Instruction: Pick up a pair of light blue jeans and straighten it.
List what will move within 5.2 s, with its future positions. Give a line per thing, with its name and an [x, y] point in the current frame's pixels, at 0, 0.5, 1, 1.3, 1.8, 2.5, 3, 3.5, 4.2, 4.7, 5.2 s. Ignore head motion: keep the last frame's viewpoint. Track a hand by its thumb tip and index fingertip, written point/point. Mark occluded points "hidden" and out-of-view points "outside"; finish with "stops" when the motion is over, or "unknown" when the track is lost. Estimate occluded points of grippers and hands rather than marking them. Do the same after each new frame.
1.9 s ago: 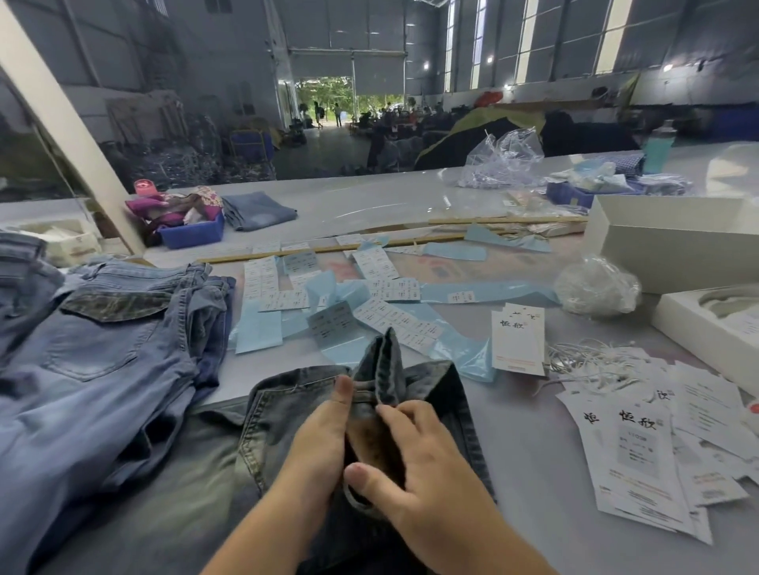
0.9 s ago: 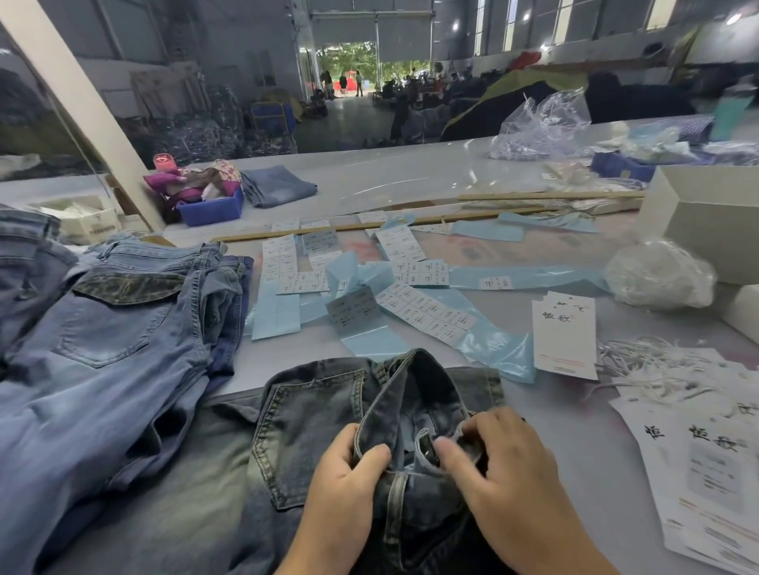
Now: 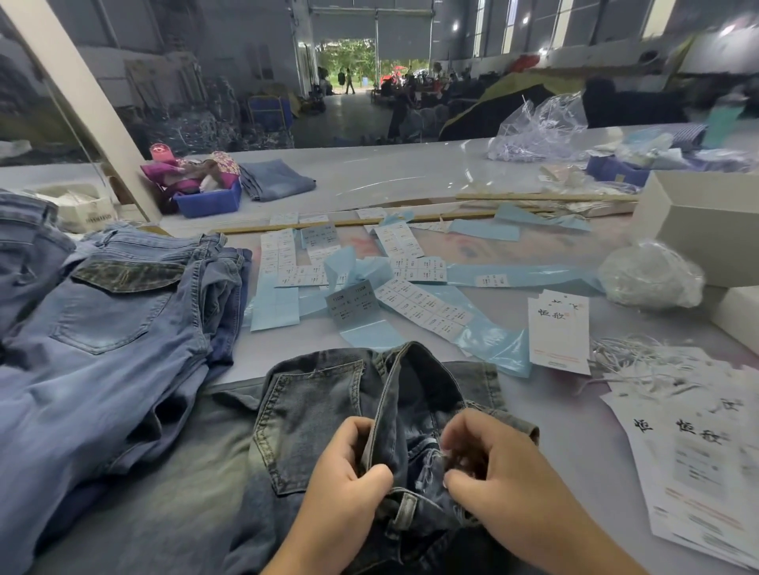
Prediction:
faded blue-gray jeans: [320, 465] [317, 470] [306, 479] [300, 492] [301, 500] [293, 504] [292, 507] [292, 502] [288, 504] [290, 507] [292, 508]
left hand: [389, 477]/[397, 445] [387, 450]/[391, 451] [369, 441]/[371, 451] [404, 418]/[378, 420] [342, 429]/[338, 407] [356, 469]/[363, 426] [408, 427]/[381, 441] [366, 436]/[390, 442] [371, 449]/[372, 457] [386, 430]/[387, 457] [407, 451]/[402, 461]
right hand: [448, 476]/[440, 457] [445, 468]/[430, 466] [429, 492]/[417, 428] [434, 512]/[362, 445] [461, 451]/[495, 490] [449, 465]/[451, 403] [441, 469]/[423, 421] [452, 465]/[439, 405] [392, 438]/[389, 451] [425, 454]/[428, 452] [425, 460]/[420, 456]

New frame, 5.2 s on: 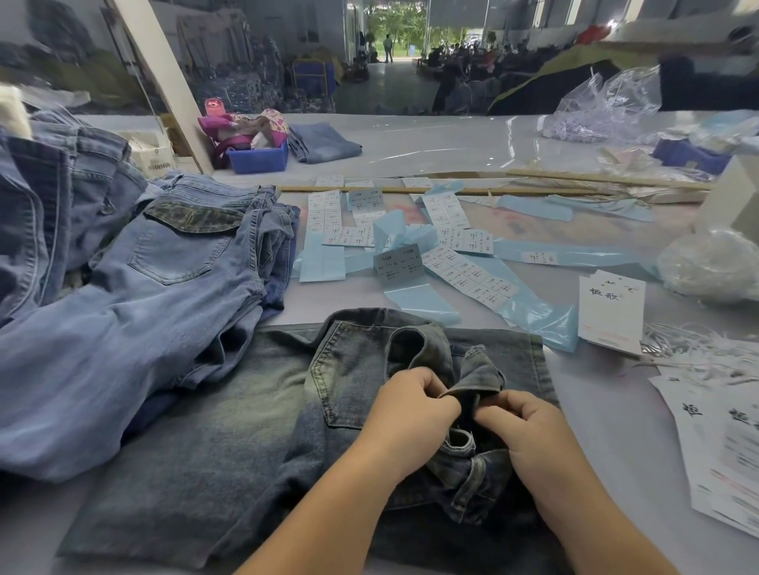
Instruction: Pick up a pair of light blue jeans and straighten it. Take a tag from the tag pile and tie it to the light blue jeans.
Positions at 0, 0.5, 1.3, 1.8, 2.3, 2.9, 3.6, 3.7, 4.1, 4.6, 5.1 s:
faded blue-gray jeans: [342, 436] [343, 435] [340, 437] [339, 438] [348, 424] [367, 404] [393, 376] [390, 369] [461, 346] stops
small white size sticker: hidden hidden hidden hidden hidden hidden hidden hidden hidden [498, 283] [488, 272]
left hand: [453, 400]/[449, 407] [453, 402]/[449, 413] [455, 397]/[448, 410] [452, 397]/[448, 410] [474, 388]/[467, 401] [515, 373]/[509, 366] [508, 333]/[506, 328] [503, 353]/[498, 342] [493, 293]/[487, 287] [477, 288]/[484, 283] [496, 274]/[492, 274]
right hand: [468, 411]/[464, 407] [464, 414]/[462, 388] [483, 420]/[482, 408] [486, 420]/[501, 402] [476, 413]/[494, 400] [514, 402]/[520, 378] [537, 270]/[539, 256] [521, 269]/[512, 254] [502, 293]/[500, 284] [515, 285]/[508, 290] [497, 274]/[488, 252]

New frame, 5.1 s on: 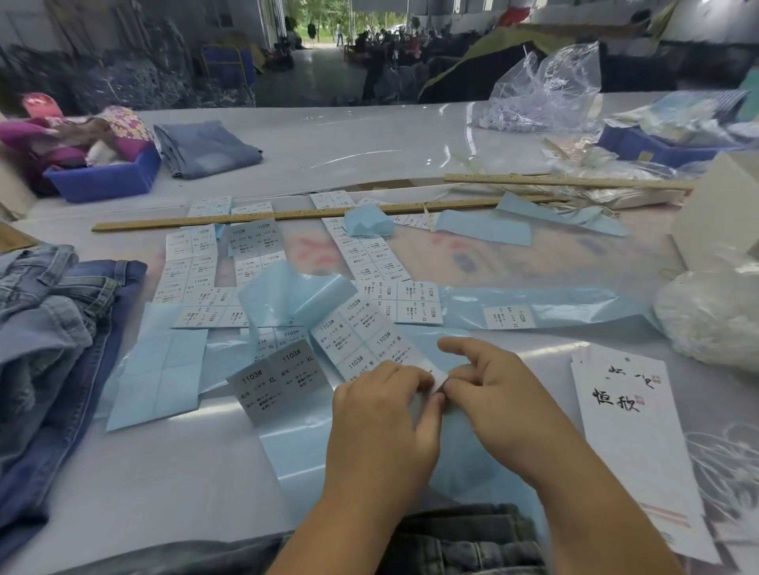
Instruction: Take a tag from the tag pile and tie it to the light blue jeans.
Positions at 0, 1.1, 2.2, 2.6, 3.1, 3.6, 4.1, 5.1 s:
blue-backed sticker sheet: [425, 385] [435, 404] [429, 396] stops
small white size sticker: [432, 377] [443, 351] [652, 415] [632, 440] [641, 445] [634, 440] [629, 437] [644, 436]
left hand: [445, 395]/[439, 390] [437, 367]/[432, 354] [675, 492]/[668, 444] [611, 460]/[598, 430] [611, 464]/[618, 440] [626, 467]/[636, 440] [617, 465]/[631, 447] [611, 457]/[614, 470]
right hand: [447, 380]/[429, 341] [465, 322]/[454, 360] [675, 437]/[693, 425] [648, 444]/[667, 449] [649, 450]/[671, 455] [621, 471]/[640, 452] [616, 467]/[616, 452] [721, 490]/[686, 463]

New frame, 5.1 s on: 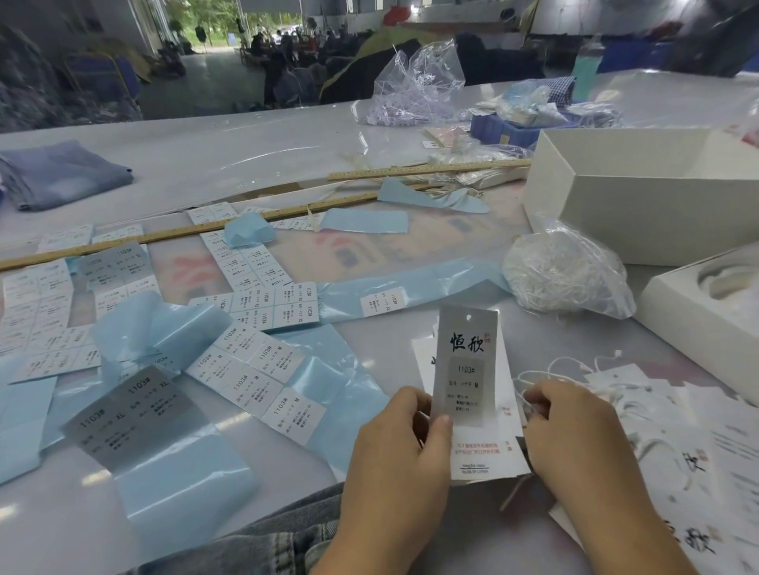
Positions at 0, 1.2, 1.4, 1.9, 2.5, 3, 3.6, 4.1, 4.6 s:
small white size sticker: [466, 385] outside outside outside outside outside outside outside hidden
white hang tag with calligraphy: [466, 391] outside outside outside outside outside outside outside hidden
white tag string: [529, 401] [477, 472] hidden hidden hidden outside outside outside outside
left hand: [443, 410]/[446, 421] outside outside outside outside outside outside unknown
right hand: [543, 415]/[521, 399] [431, 551]/[465, 503] outside outside outside outside outside outside outside

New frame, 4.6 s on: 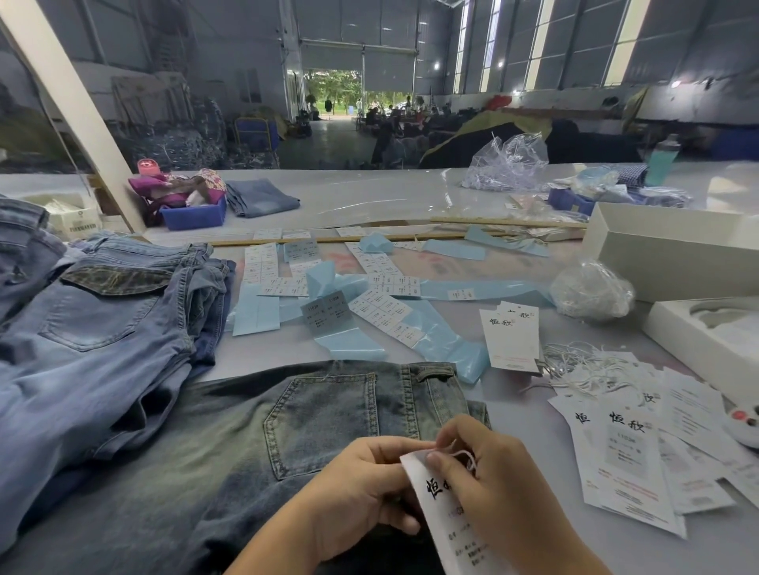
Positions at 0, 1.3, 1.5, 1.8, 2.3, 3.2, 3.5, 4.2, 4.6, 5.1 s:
small white size sticker: [465, 536] [450, 549] [424, 549] [445, 559] outside hidden hidden hidden hidden hidden
white hang tag with calligraphy: [463, 530] [450, 530] [428, 529] [455, 542] [479, 555] [474, 573] [471, 562] [469, 556] [478, 565] [477, 560]
white tag string: [463, 456] [488, 463] [483, 467] [455, 477] [489, 480] hidden hidden [466, 506] stops
left hand: [440, 486]/[451, 462] [452, 463]/[449, 476] [455, 468]/[452, 480] [450, 456]/[453, 470] [464, 492]/[458, 473] [460, 463]/[462, 467] [439, 450]/[451, 451] [446, 450]/[453, 452] [442, 460]/[457, 455] [435, 467]/[443, 475]
right hand: [428, 459]/[439, 459] [439, 463]/[456, 466] [432, 458]/[456, 472] [439, 452]/[467, 482] [488, 478]/[488, 492] [450, 481]/[468, 506] [455, 468]/[460, 476] [454, 469]/[455, 480] [446, 476]/[452, 494] [446, 482]/[473, 492]

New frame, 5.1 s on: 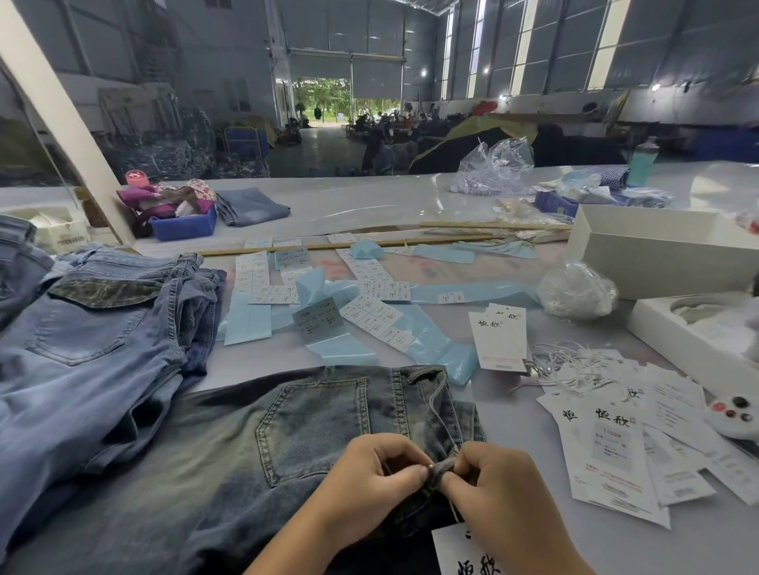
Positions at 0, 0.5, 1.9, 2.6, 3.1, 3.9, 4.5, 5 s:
small white size sticker: hidden [484, 566] hidden [508, 566] [507, 570] [507, 572] outside outside
white hang tag with calligraphy: [468, 557] [475, 546] [476, 555] [498, 556] [496, 555] [498, 558] [508, 570] [510, 574]
white tag string: [453, 507] [425, 462] hidden [451, 469] [454, 466] [480, 461] stops
left hand: [426, 468]/[434, 475] [413, 432]/[412, 437] [477, 466]/[476, 464] [455, 440]/[450, 451] [461, 439]/[456, 448] [474, 454]/[481, 461] [486, 460]/[483, 464] [483, 463]/[477, 470]
right hand: [437, 482]/[463, 491] [484, 489]/[457, 469] [448, 437]/[450, 421] [451, 447]/[434, 452] [457, 454]/[452, 460] [489, 458]/[489, 446] [482, 461]/[491, 464] [473, 458]/[486, 468]

